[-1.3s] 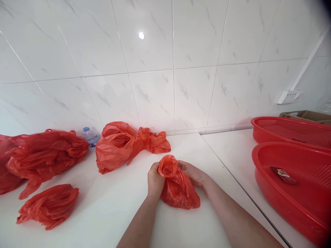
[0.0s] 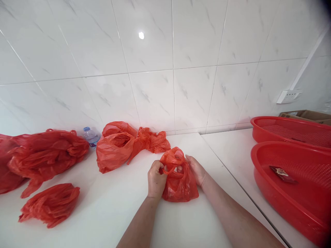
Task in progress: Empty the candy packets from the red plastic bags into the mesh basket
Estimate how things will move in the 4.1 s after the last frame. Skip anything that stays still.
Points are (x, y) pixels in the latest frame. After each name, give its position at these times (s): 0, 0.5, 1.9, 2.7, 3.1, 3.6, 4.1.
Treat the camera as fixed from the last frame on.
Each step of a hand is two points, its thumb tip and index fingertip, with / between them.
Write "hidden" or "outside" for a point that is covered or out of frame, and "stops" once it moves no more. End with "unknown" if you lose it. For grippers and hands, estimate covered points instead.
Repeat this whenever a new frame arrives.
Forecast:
filled red plastic bag: (178, 177) (178, 180) (175, 172) (176, 176) (120, 187) (66, 206) (66, 206)
left hand: (166, 169)/(163, 173) (164, 169)/(163, 172) (153, 162)/(155, 164) unknown
right hand: (184, 156)/(181, 164) (177, 172)/(174, 165) (197, 158)/(194, 155) (177, 168)/(175, 168) (178, 167)/(175, 165) (171, 165)/(169, 155) (158, 150)/(157, 140)

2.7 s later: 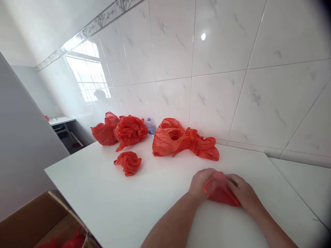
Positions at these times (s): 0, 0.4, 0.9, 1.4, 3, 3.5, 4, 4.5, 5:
filled red plastic bag: (221, 189) (166, 171) (135, 166) stops
thin red plastic bag: (201, 145) (201, 145) (201, 145) (205, 143) (224, 179) (210, 179) (224, 185) (228, 190) (215, 191)
right hand: (225, 181)/(222, 180) (227, 180)/(223, 178) (217, 174)/(216, 163) (205, 154)/(206, 143) (243, 197)/(242, 198) (244, 198)/(237, 187) (251, 195)/(249, 202) (241, 203)/(235, 199) (232, 196)/(236, 205)

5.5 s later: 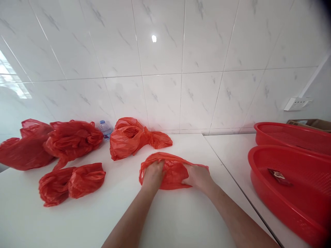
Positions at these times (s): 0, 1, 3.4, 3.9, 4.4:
thin red plastic bag: (172, 172) (180, 183) (177, 179) (178, 181) (180, 179)
left hand: (163, 171)/(166, 165) (174, 179)/(178, 173) (160, 166)/(158, 165) stops

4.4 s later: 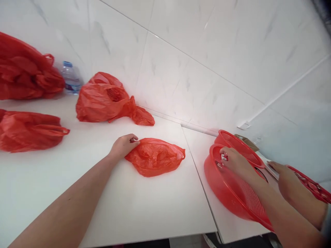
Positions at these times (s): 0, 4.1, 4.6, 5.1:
red candy packet: (220, 166) hidden (171, 155) (164, 157)

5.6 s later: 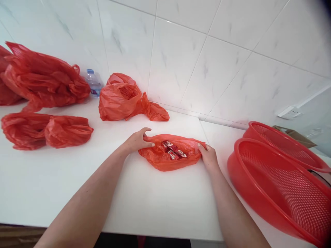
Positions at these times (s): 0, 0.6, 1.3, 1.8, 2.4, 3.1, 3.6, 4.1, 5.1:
thin red plastic bag: (171, 152) (176, 146) (183, 146) (180, 143) (178, 154) (176, 152) (176, 161) (182, 160) (176, 162)
left hand: (153, 144)/(151, 131) (141, 126)/(141, 119) (157, 135)/(155, 136) (141, 123)/(146, 118) (165, 141)/(168, 141) (163, 135)/(164, 140) (176, 152)/(173, 156) (182, 161)/(185, 142) (177, 148)/(171, 154)
right hand: (198, 144)/(197, 148) (215, 139)/(210, 138) (219, 138)/(214, 139) (221, 140)/(214, 132) (200, 145)/(197, 145) (207, 141)/(188, 148) (176, 159)/(172, 150) (185, 144)/(187, 154) (182, 154)/(180, 146)

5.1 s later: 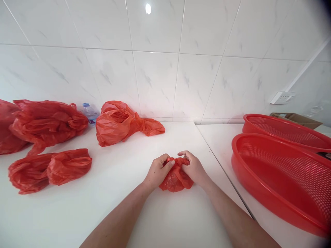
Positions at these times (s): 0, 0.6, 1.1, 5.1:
thin red plastic bag: (176, 175) (177, 172) (173, 159) hidden
left hand: (174, 161)/(169, 168) (172, 163)/(172, 166) (152, 150)/(153, 153) unknown
right hand: (182, 165)/(178, 157) (188, 154)/(183, 152) (197, 154)/(193, 152) unknown

